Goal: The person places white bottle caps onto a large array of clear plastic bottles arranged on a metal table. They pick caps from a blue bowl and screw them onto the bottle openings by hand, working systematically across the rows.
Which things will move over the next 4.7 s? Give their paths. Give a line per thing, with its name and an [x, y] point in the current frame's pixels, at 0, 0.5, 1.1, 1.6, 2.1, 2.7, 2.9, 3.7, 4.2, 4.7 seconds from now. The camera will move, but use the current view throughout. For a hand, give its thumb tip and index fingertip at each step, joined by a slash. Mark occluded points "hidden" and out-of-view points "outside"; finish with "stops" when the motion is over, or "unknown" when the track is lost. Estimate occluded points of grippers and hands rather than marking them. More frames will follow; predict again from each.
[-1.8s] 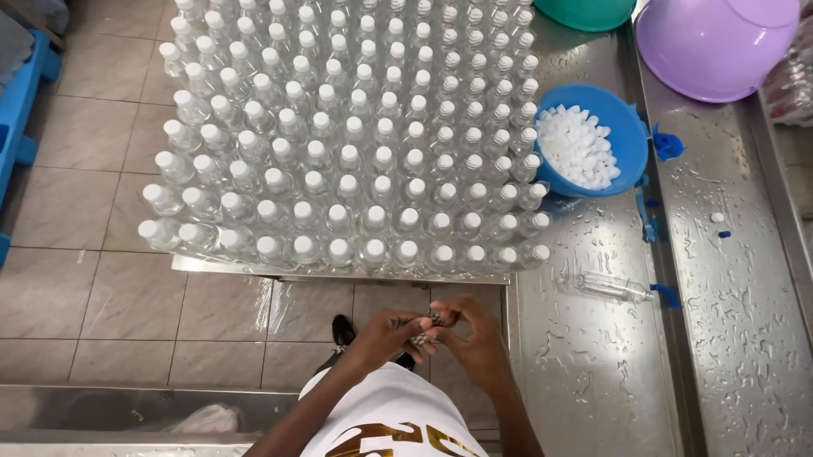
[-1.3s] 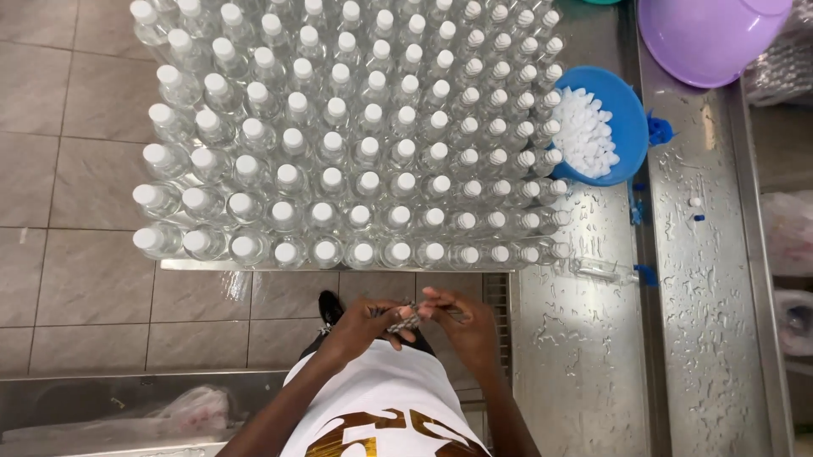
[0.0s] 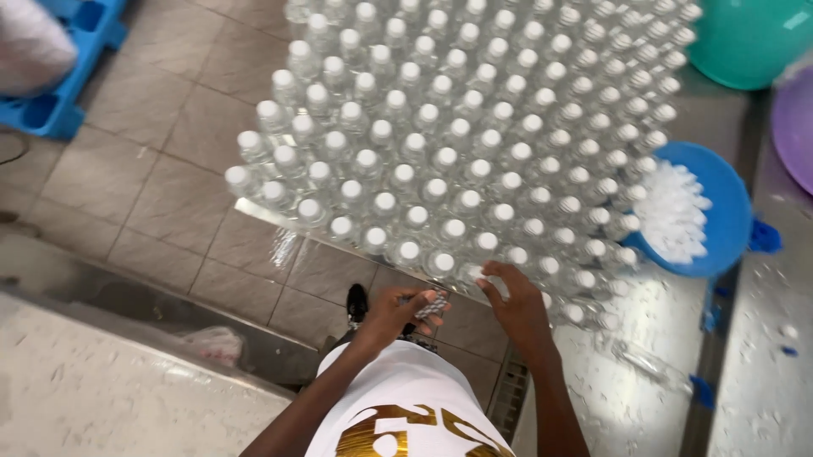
stack of clear printed shrink seals: [432, 306] [421, 305] [439, 317] [414, 298] [381, 290] [407, 264] [412, 262] [393, 268] [423, 265] [449, 264]
clear printed shrink seal: hidden hidden [456, 303] [470, 273] [489, 235] stops
left hand: [436, 292]/[442, 292] [424, 291]/[437, 290] [454, 303]/[460, 310] [419, 287]/[428, 289] [384, 278]/[397, 284] [411, 249]/[422, 258] [414, 247]/[425, 256] [396, 253]/[407, 256] [428, 250]/[438, 257] [455, 255]/[463, 260]
right hand: [480, 281]/[483, 274] [476, 287]/[481, 274] [448, 315]/[459, 287] [463, 278]/[466, 258] [489, 234]/[488, 225] [488, 244]/[492, 224] [488, 249]/[486, 220] [490, 244]/[492, 242] [467, 253]/[478, 242] [468, 253]/[471, 236]

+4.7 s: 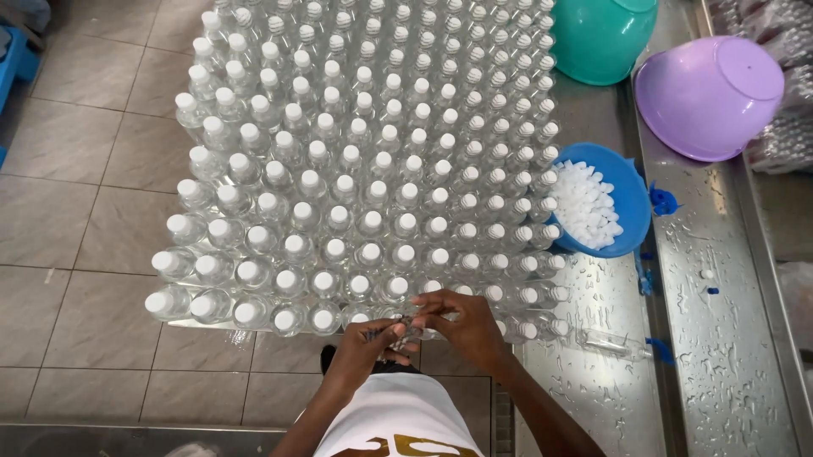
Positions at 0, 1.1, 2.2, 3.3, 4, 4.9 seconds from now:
stack of clear printed shrink seals: [401, 336] [395, 295] [368, 318] [356, 291] [357, 286] [389, 276]
clear printed shrink seal: [413, 317] [439, 257] hidden hidden hidden hidden
clear printed shrink seal: hidden hidden [403, 294] [437, 224] stops
left hand: [404, 327]/[415, 326] [392, 284]/[401, 287] [364, 311]/[373, 312] [352, 279]/[360, 282] [356, 273]/[366, 279] [386, 271]/[396, 274]
right hand: [416, 320]/[415, 301] [445, 266]/[444, 262] [405, 297]/[407, 284] [436, 233]/[431, 215] [437, 237]/[423, 220] [412, 254]/[409, 246]

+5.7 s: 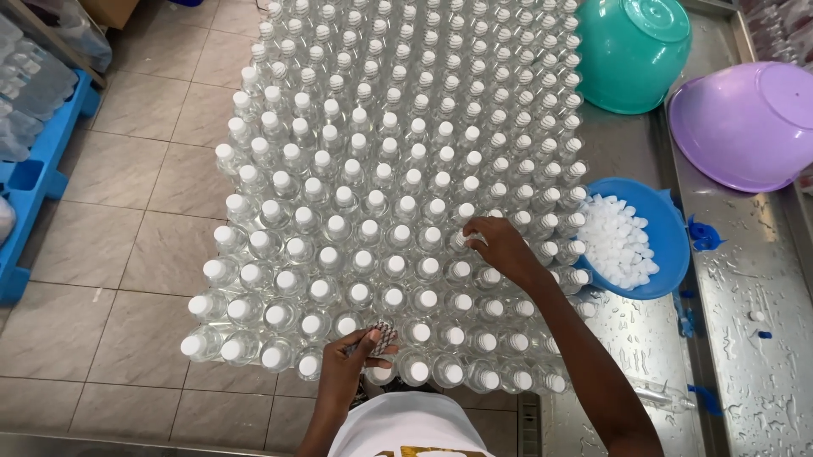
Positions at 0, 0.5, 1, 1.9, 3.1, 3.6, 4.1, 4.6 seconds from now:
stack of clear printed shrink seals: [381, 339] [384, 332] [398, 324] [381, 325] [377, 328] [407, 312] [408, 303] [385, 312]
clear printed shrink seal: hidden hidden [405, 302] [452, 233] [466, 206] stops
clear printed shrink seal: hidden hidden hidden hidden hidden [416, 288] [427, 269] [474, 170]
left hand: [379, 331]/[386, 328] [381, 326]/[390, 327] [395, 314]/[406, 317] [377, 316]/[385, 311] [371, 321]/[380, 320] [406, 302]/[417, 307] [404, 299]/[410, 297] [379, 305]/[385, 300]
right hand: [467, 244]/[466, 236] [471, 247]/[455, 232] [404, 315]/[405, 292] [455, 230]/[449, 229] [468, 217]/[458, 201] [411, 310]/[405, 285] [427, 276]/[422, 263] [473, 165]/[468, 160]

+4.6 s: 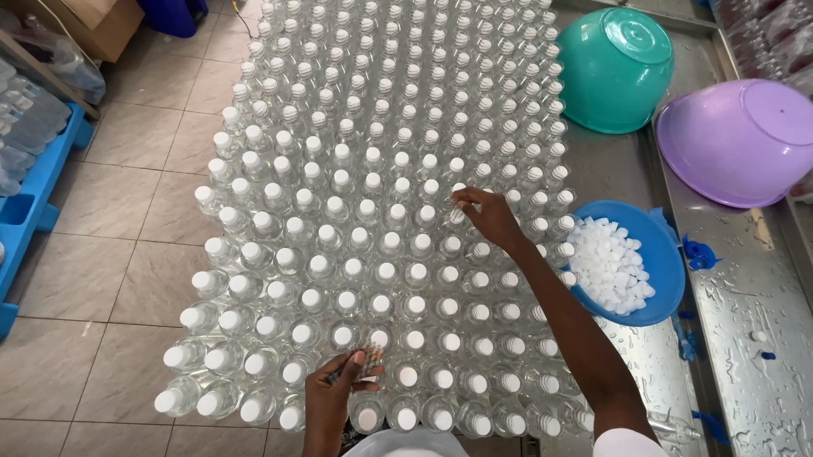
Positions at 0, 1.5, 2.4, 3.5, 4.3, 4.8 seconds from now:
stack of clear printed shrink seals: [368, 362] [389, 350] [352, 357] [383, 345] [372, 357] [349, 375]
clear printed shrink seal: hidden [398, 329] [465, 186] hidden hidden hidden
clear printed shrink seal: hidden hidden hidden [390, 332] [420, 274] [462, 165]
left hand: [362, 355]/[369, 348] [389, 343]/[398, 343] [352, 343]/[361, 348] [385, 340]/[392, 338] [376, 345]/[386, 348] [347, 359]/[358, 361]
right hand: [457, 203]/[453, 197] [402, 334]/[399, 316] [457, 190]/[462, 188] [393, 343]/[390, 328] [418, 278]/[417, 267] [462, 170]/[461, 160]

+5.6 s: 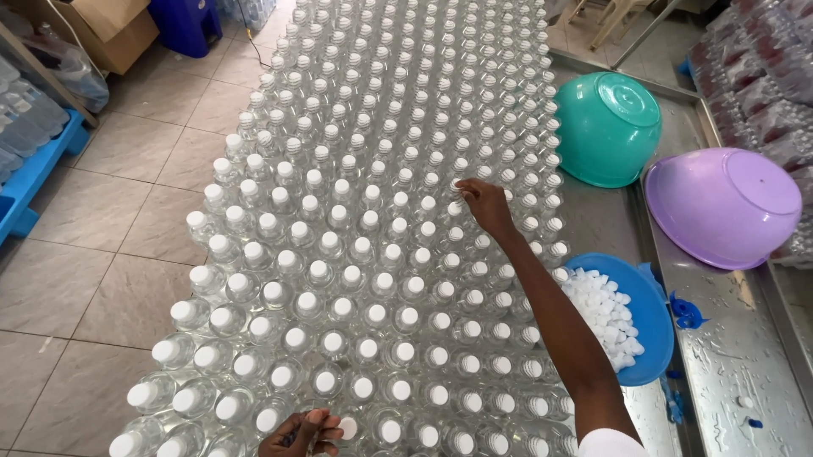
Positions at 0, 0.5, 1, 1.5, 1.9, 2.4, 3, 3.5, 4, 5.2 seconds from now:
stack of clear printed shrink seals: [313, 432] [312, 433] [308, 429] [310, 424] [312, 422] [314, 419] [346, 422] outside outside outside
left hand: [318, 410]/[331, 416] [316, 411]/[328, 419] [314, 409]/[326, 413] [315, 406]/[327, 410] [317, 402]/[327, 408] [320, 398]/[331, 403] [347, 391]/[374, 381] outside outside outside
right hand: [465, 191]/[457, 183] [465, 194]/[453, 184] [460, 196]/[452, 191] [461, 204]/[457, 200] [456, 214]/[460, 213] [459, 219]/[459, 204] [388, 397]/[391, 372] outside outside outside

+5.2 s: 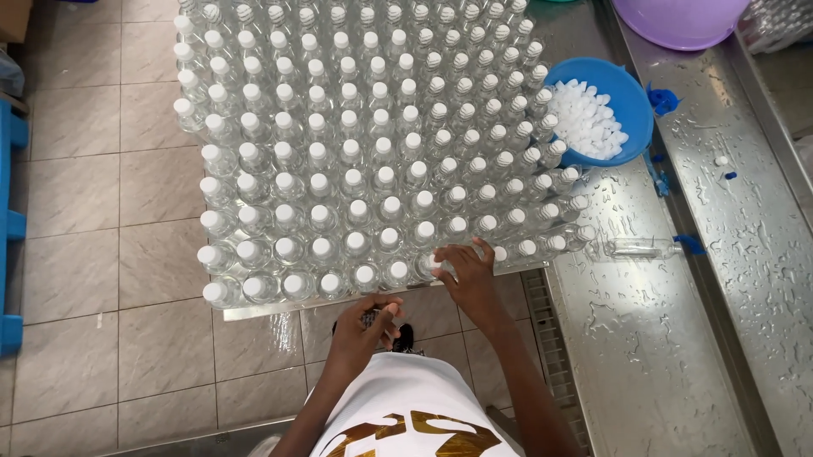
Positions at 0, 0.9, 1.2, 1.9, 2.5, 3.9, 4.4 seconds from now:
stack of clear printed shrink seals: [377, 320] [410, 335] [433, 323] [454, 333] [378, 323] [338, 308] [347, 298]
clear printed shrink seal: hidden hidden hidden [465, 314] [432, 270] [406, 263] hidden
left hand: [392, 304]/[401, 305] [419, 315]/[426, 309] [438, 307]/[437, 315] [469, 320]/[461, 330] [401, 311]/[404, 308] [327, 277]/[360, 266] [341, 290]/[364, 268]
right hand: [433, 269]/[436, 261] [604, 287]/[618, 288] [580, 302]/[600, 299] [468, 342]/[463, 298] [435, 270]/[435, 255] [383, 268]/[387, 249] [352, 293]/[351, 263]

